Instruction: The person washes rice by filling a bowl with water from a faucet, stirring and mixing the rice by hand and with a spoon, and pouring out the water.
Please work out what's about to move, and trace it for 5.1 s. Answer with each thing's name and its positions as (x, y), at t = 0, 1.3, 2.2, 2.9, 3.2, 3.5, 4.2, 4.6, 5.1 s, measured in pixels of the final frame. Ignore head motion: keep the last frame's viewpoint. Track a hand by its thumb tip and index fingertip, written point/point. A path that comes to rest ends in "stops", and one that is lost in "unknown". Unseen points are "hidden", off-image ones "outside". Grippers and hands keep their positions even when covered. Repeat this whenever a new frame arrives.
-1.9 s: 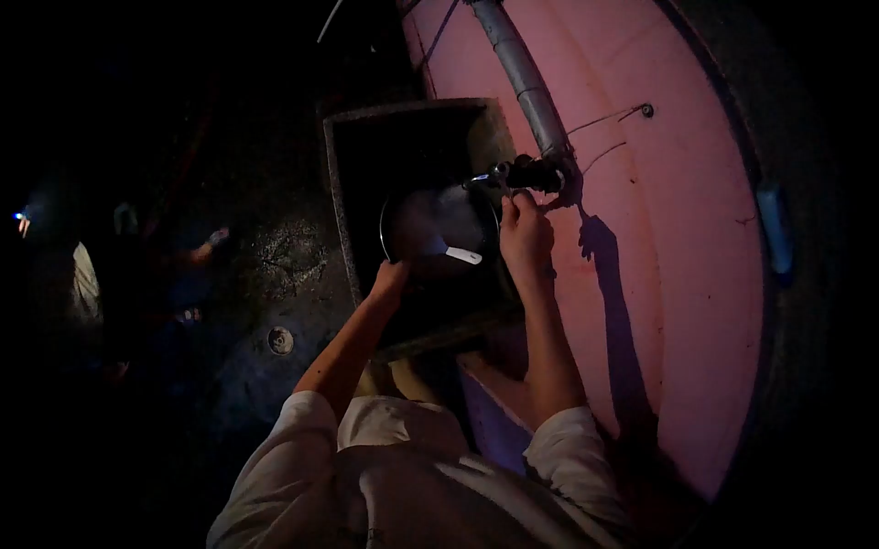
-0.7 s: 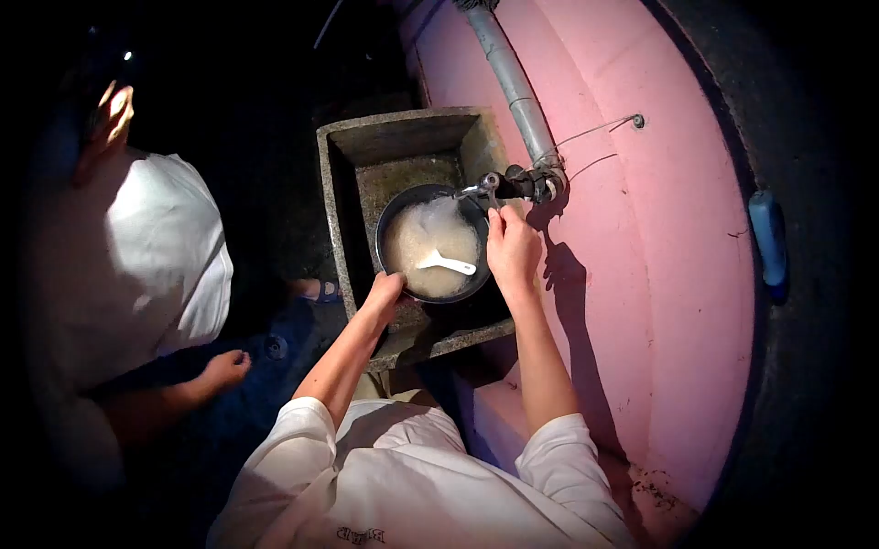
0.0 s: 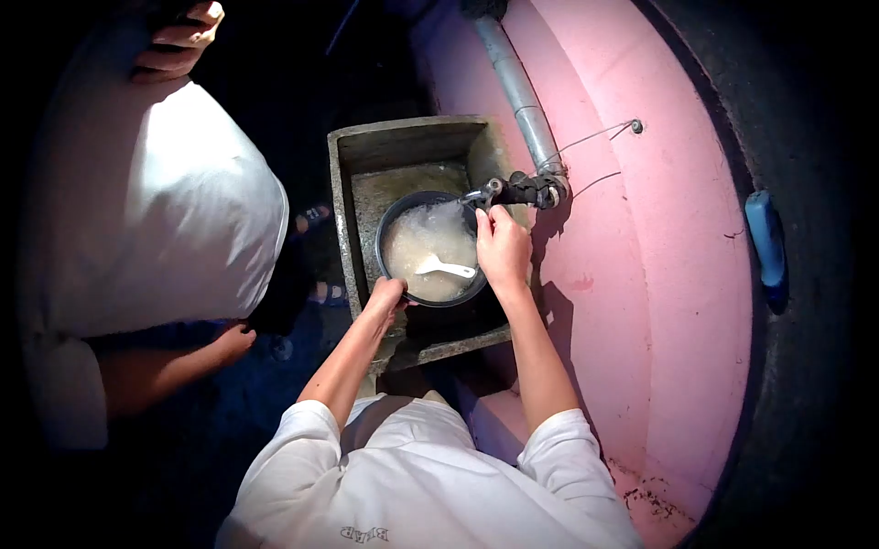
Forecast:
dark metal bowl of rice: (433, 248) (350, 263) (353, 260) (352, 263) (354, 262) (352, 263) (347, 259) (339, 265) (340, 267)
white plastic rice paddle: (442, 266) (389, 237) (327, 297) (324, 298) (326, 289) (328, 289) (332, 277) (324, 271) (320, 267)
left hand: (405, 285)/(410, 288) (316, 301)/(323, 304) (312, 278)/(325, 285) (316, 286)/(326, 297) (317, 287)/(326, 298) (314, 287)/(324, 297) (314, 287)/(323, 297) (310, 286)/(318, 297) (308, 291)/(319, 299)
right hand: (484, 212)/(492, 226) (397, 259)/(401, 255) (310, 315)/(334, 313) (354, 298)/(353, 274) (347, 261)/(352, 252) (350, 265)/(340, 238) (344, 297)/(339, 285) (346, 269)/(353, 254) (328, 311)/(330, 293)

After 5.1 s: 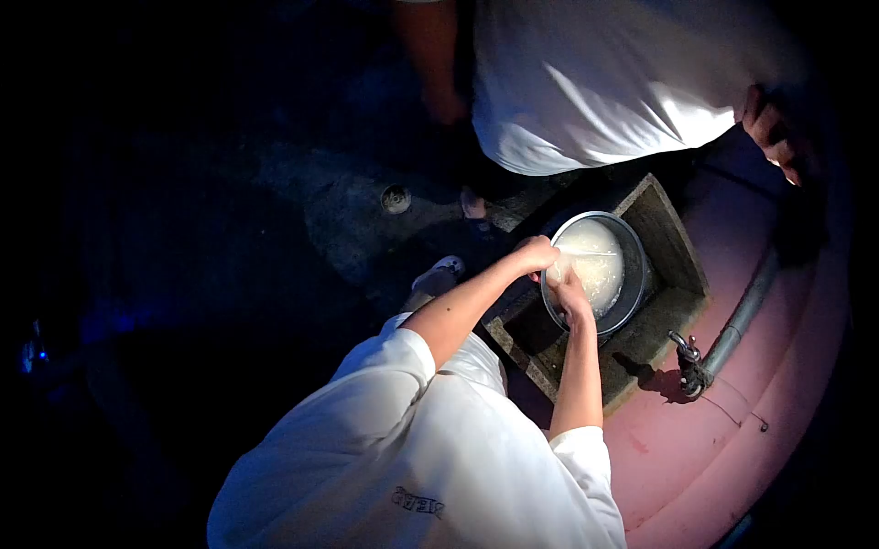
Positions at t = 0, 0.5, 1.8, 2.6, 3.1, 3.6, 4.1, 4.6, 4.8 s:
white plastic rice paddle: (584, 255) (605, 267) hidden (624, 272) stops
right hand: (546, 279)/(554, 266) (594, 272)/(594, 280) unknown

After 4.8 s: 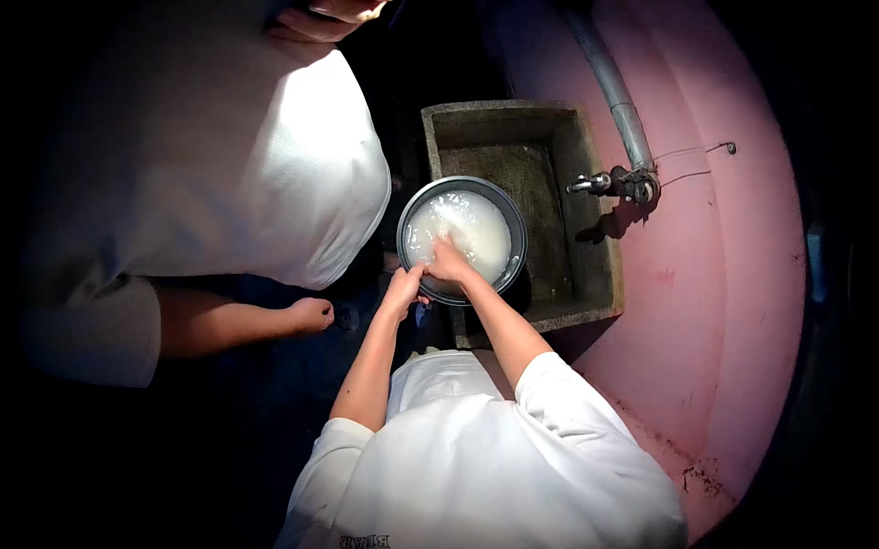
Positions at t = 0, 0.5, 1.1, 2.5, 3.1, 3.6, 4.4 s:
dark metal bowl of rice: (461, 240) (462, 242) (460, 241) (463, 263) stops
left hand: (422, 262)/(430, 276) (423, 265)/(431, 276) (423, 270)/(431, 281) (429, 302)/(434, 303) (425, 294)/(427, 298) (431, 292)/(441, 305) (429, 288)/(437, 299)
right hand: (424, 266)/(431, 232) (460, 247)/(471, 251) (449, 272)/(464, 252) (456, 280)/(467, 257) (436, 291)/(435, 276) (430, 290)/(426, 253) (460, 296)/(473, 257)

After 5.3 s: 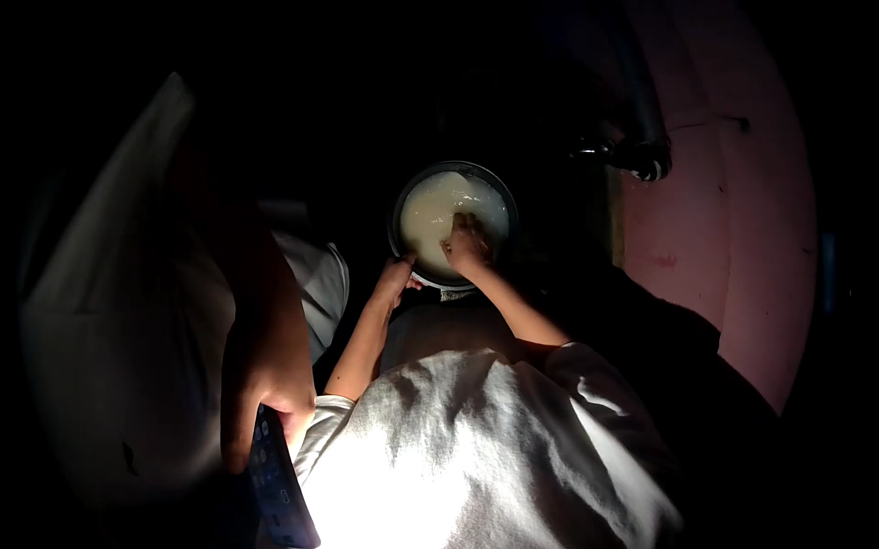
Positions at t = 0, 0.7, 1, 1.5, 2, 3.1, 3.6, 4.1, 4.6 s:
dark metal bowl of rice: (453, 225) (448, 225) (452, 223) (459, 224) (453, 208) (461, 220) (475, 228) stops
left hand: (413, 251)/(418, 262) (409, 254)/(415, 261) (409, 251)/(415, 256) (420, 247)/(426, 254) (422, 226)/(427, 227) (404, 211)/(405, 214) (426, 210)/(423, 220) (401, 226)/(414, 211) (414, 209)/(410, 209)
right hand: (439, 244)/(455, 222) (436, 237)/(439, 231) (449, 243)/(458, 236) (465, 240)/(466, 234) (489, 254)/(492, 245) (443, 222)/(451, 228) (434, 218)/(468, 226) (443, 224)/(457, 223) (432, 203)/(459, 195)

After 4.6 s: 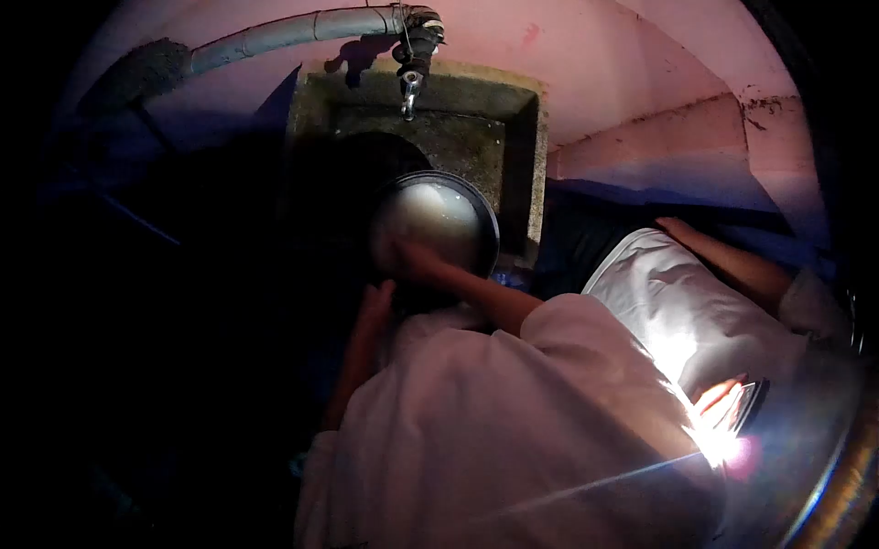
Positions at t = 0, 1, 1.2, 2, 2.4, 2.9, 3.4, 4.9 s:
left hand: (388, 284)/(386, 285) (381, 243)/(382, 252) (384, 239)/(387, 245) stops
right hand: (390, 269)/(392, 239) (387, 244)/(414, 228) (381, 231)/(398, 222) (395, 220)/(417, 210) (419, 215)/(442, 212) (401, 215)/(410, 210) (439, 246)/(454, 240) (434, 230)/(435, 231)

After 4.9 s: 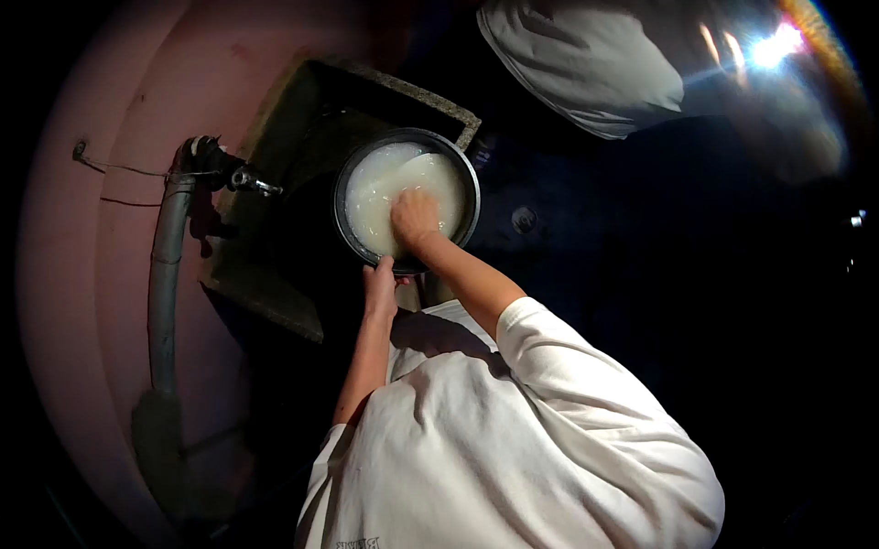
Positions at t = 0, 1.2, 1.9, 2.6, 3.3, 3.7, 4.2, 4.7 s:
dark metal bowl of rice: (407, 200) (407, 201) (401, 201) (352, 228) (315, 244) (306, 253) (305, 259) (303, 266)
white plastic rice paddle: (419, 166) (399, 180) (410, 168) (354, 194) (384, 180) (365, 203) (367, 211) (367, 224)
left hand: (391, 257)/(399, 256) (389, 257)/(396, 254) (385, 258)/(393, 259) (330, 281)/(337, 280) (292, 292)/(298, 289) (281, 295)/(284, 292) (281, 303)/(283, 303) (276, 308)/(278, 308)
right hand: (404, 203)/(405, 202) (425, 195)/(428, 190) (408, 200)/(404, 191) (373, 214)/(367, 199) (376, 210)/(378, 202) (365, 231)/(366, 222) (364, 235)/(365, 237) (361, 245)/(360, 245)

